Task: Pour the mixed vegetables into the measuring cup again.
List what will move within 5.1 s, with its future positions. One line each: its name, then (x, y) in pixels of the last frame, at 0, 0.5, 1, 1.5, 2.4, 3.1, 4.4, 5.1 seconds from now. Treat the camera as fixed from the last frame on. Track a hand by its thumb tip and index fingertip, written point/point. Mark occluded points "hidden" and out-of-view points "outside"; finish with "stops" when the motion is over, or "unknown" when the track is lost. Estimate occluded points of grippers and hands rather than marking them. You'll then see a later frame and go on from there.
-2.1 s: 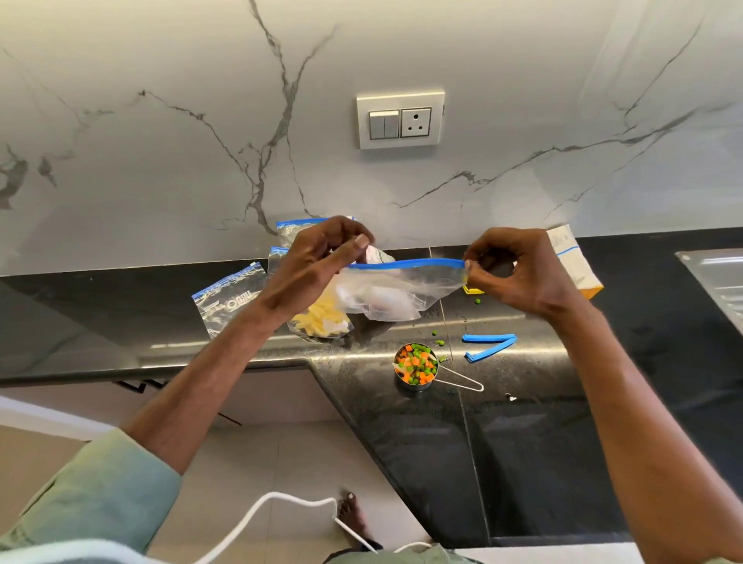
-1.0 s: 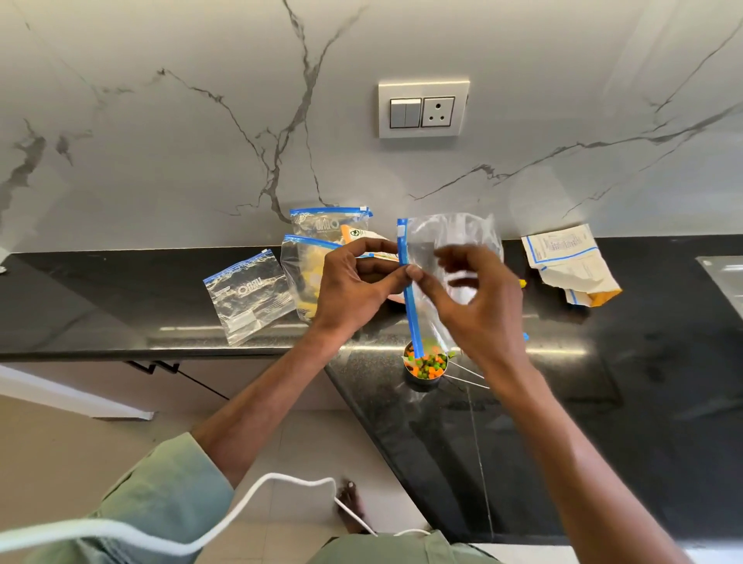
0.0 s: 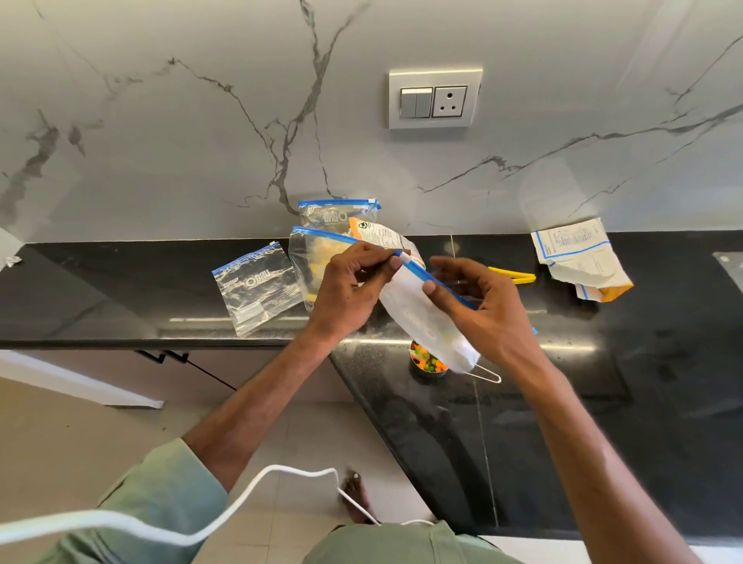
clear zip bag with blue seal: (425, 314) (422, 326) (388, 303) (395, 287) (421, 290) (404, 288) (435, 384) (406, 402)
left hand: (396, 261)/(398, 253) (404, 276)/(407, 275) (365, 250)/(357, 236) (407, 321)/(410, 316) (407, 315)/(413, 305) (406, 316)/(406, 309) (401, 305)/(406, 293) (403, 314)/(398, 329)
right hand: (428, 285)/(429, 268) (408, 281)/(417, 279) (441, 335)/(442, 320) (420, 333)/(418, 323) (424, 310)/(425, 310) (420, 305)/(419, 307) (409, 304)/(408, 280) (421, 333)/(424, 329)

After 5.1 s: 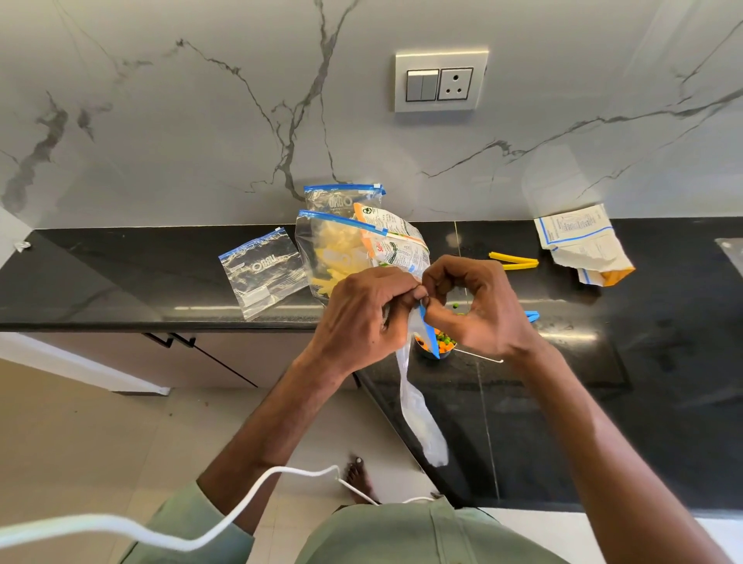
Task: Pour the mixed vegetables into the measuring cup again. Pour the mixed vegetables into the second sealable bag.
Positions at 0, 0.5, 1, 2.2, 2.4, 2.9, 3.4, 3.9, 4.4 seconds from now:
clear zip bag with blue seal: (413, 372) (400, 345) (408, 320) (409, 309) (415, 295) (417, 284) (421, 267) (446, 289) (427, 305)
left hand: (411, 288)/(405, 303) (356, 251)/(362, 263) (413, 292)/(396, 232) (418, 266)/(361, 215) (402, 258)/(356, 216) (379, 270)/(397, 236) (424, 299)/(422, 250) (417, 271)/(441, 263) (406, 325)/(419, 290)
right hand: (428, 307)/(430, 302) (481, 323)/(478, 316) (425, 299)/(420, 284) (423, 279)/(427, 276) (421, 259)/(429, 260) (457, 242)/(461, 241) (439, 273)/(445, 265) (477, 293)/(493, 280) (458, 338)/(463, 358)

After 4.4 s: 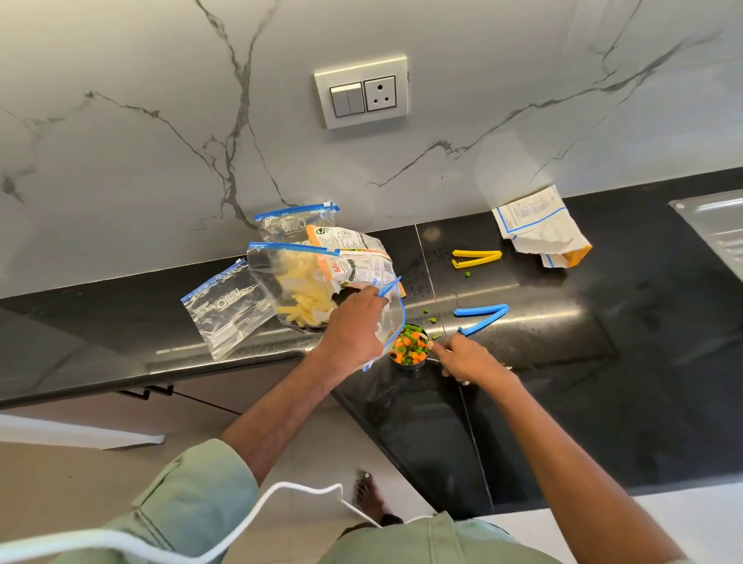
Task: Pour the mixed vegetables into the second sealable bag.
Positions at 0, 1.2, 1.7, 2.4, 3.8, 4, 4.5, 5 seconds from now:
clear zip bag with blue seal: (390, 320) (393, 371) (399, 363) (402, 355) (401, 350) (402, 350) stops
steel measuring cup with wire handle: (409, 348) (419, 301) (427, 287) (419, 298) (430, 299) (431, 299) (438, 304) (445, 306)
left hand: (372, 344)/(381, 305) (408, 355)/(412, 327) (420, 328)/(406, 320) (424, 336)/(411, 310) (406, 297)/(412, 307) (409, 293)/(413, 301) (417, 295)/(421, 289) (428, 299)/(428, 289)
right hand: (430, 345)/(438, 365) (445, 317)/(432, 339) (451, 304)/(437, 329) (447, 316)/(439, 340) (449, 309)/(439, 323) (479, 286)/(452, 318) (461, 281)/(430, 303) (453, 278)/(430, 298)

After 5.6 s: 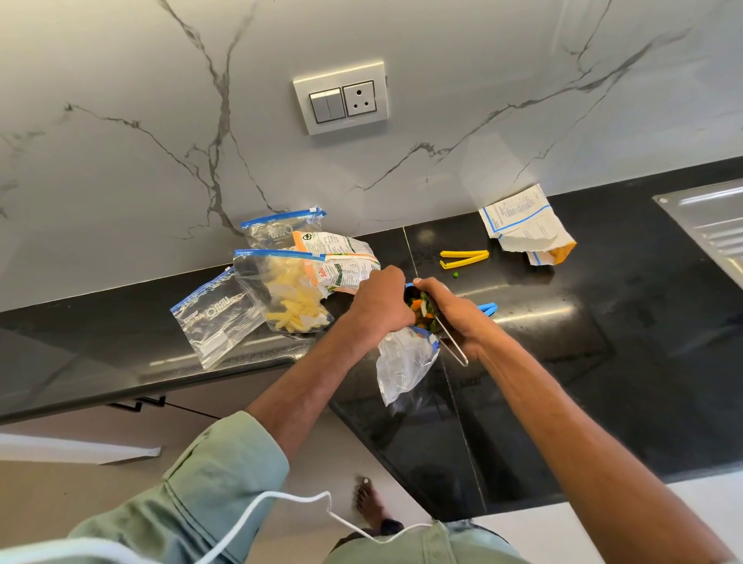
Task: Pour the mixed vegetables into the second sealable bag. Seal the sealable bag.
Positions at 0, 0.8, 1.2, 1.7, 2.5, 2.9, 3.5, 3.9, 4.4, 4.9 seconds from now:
clear zip bag with blue seal: (405, 358) (428, 320) (415, 312) (386, 308) (352, 307) (350, 305) (343, 312) (330, 322) (315, 316) (318, 304)
steel measuring cup with wire handle: (423, 309) (418, 260) (413, 254) (410, 256) (420, 329) (400, 331) (405, 332) stops
left hand: (412, 317)/(400, 292) (414, 284)/(405, 273) (408, 272)/(402, 257) (396, 265)/(386, 246) (339, 294)/(335, 271) (356, 310)/(337, 286) (340, 310)/(339, 278) (330, 301)/(314, 255) (286, 308)/(284, 296) (290, 293)/(275, 261)
right hand: (412, 281)/(412, 305) (400, 252)/(435, 254) (391, 243)/(423, 252) (424, 233)/(410, 264) (425, 312)/(432, 337) (403, 317)/(421, 333) (412, 323)/(428, 311) (334, 289)/(330, 252) (344, 271)/(348, 254) (496, 271)/(523, 254)

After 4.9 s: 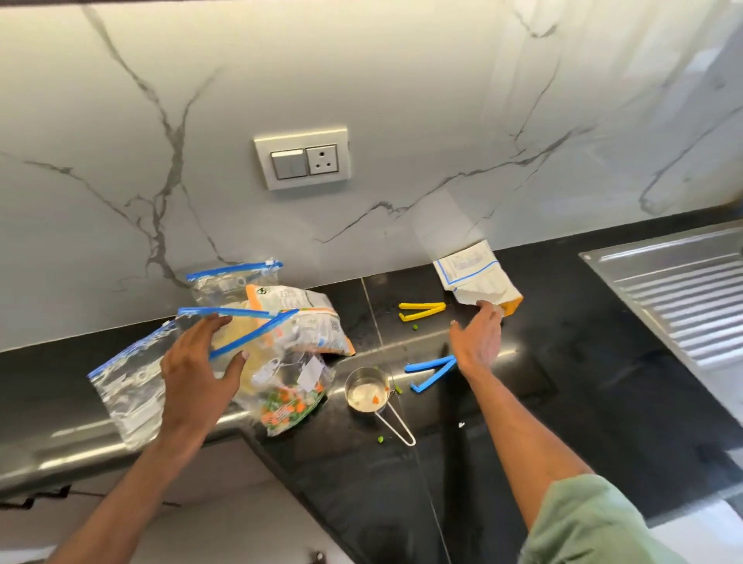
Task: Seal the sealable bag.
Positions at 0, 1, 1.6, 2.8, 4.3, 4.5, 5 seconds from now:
clear zip bag with blue seal: (279, 374) (264, 371) stops
orange and white mixed vegetable packet: (304, 319) (303, 301) (351, 260) (396, 350) (396, 337) (400, 331) (393, 339)
left hand: (244, 357)/(227, 322) (290, 293)/(269, 295) (371, 231)/(343, 241) (355, 367)/(356, 344) (351, 351)/(355, 336) (352, 334)/(356, 323) (348, 357)/(353, 346)
right hand: (455, 325)/(479, 308) (333, 330)/(333, 305) (393, 299)/(368, 299) (420, 376)/(422, 340) (417, 352)/(424, 326) (419, 341)/(427, 320) (412, 353)/(420, 327)

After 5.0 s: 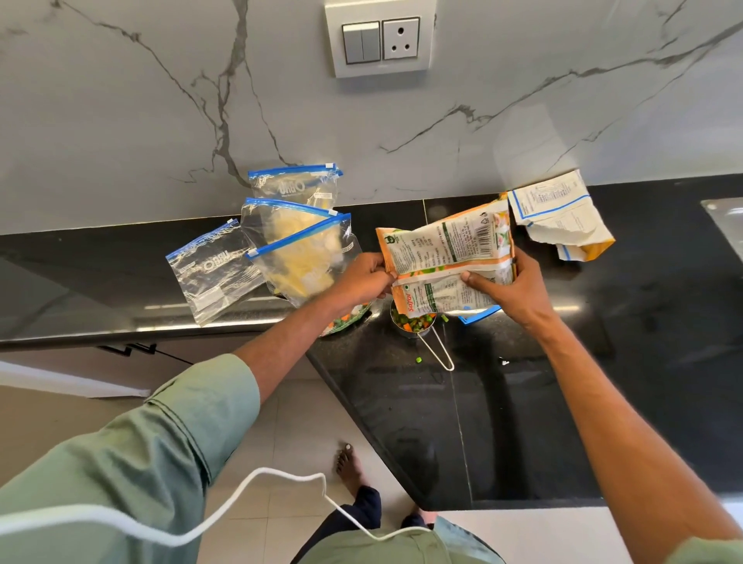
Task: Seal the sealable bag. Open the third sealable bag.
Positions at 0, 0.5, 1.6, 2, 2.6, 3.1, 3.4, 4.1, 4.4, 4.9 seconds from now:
clear zip bag with blue seal: (309, 265) (309, 265) (309, 265) (309, 265) (309, 265) (312, 279) (312, 283) (340, 310) stops
steel measuring cup with wire handle: (413, 321) (413, 321) (413, 321) (413, 321) (413, 321) (413, 311) (405, 305) hidden hidden hidden
orange and white mixed vegetable packet: (449, 259) (446, 257) (461, 247) (465, 220) (400, 201) (359, 222) stops
left hand: (397, 275)/(405, 266) (396, 276)/(401, 262) (412, 242)/(414, 239) (425, 187)/(429, 188) (378, 172)/(381, 157) (276, 236)/(292, 243) (300, 245)/(301, 254) (371, 281)/(363, 276) (376, 293)/(377, 286) (364, 267)/(361, 280)
right hand: (467, 280)/(481, 255) (467, 273)/(480, 249) (481, 259)/(484, 256) (505, 227)/(468, 243) (417, 322)/(434, 349) (434, 326)/(421, 339) (418, 314)/(414, 332) (369, 268)/(369, 281) (378, 279)/(374, 280) (362, 287)/(360, 289)

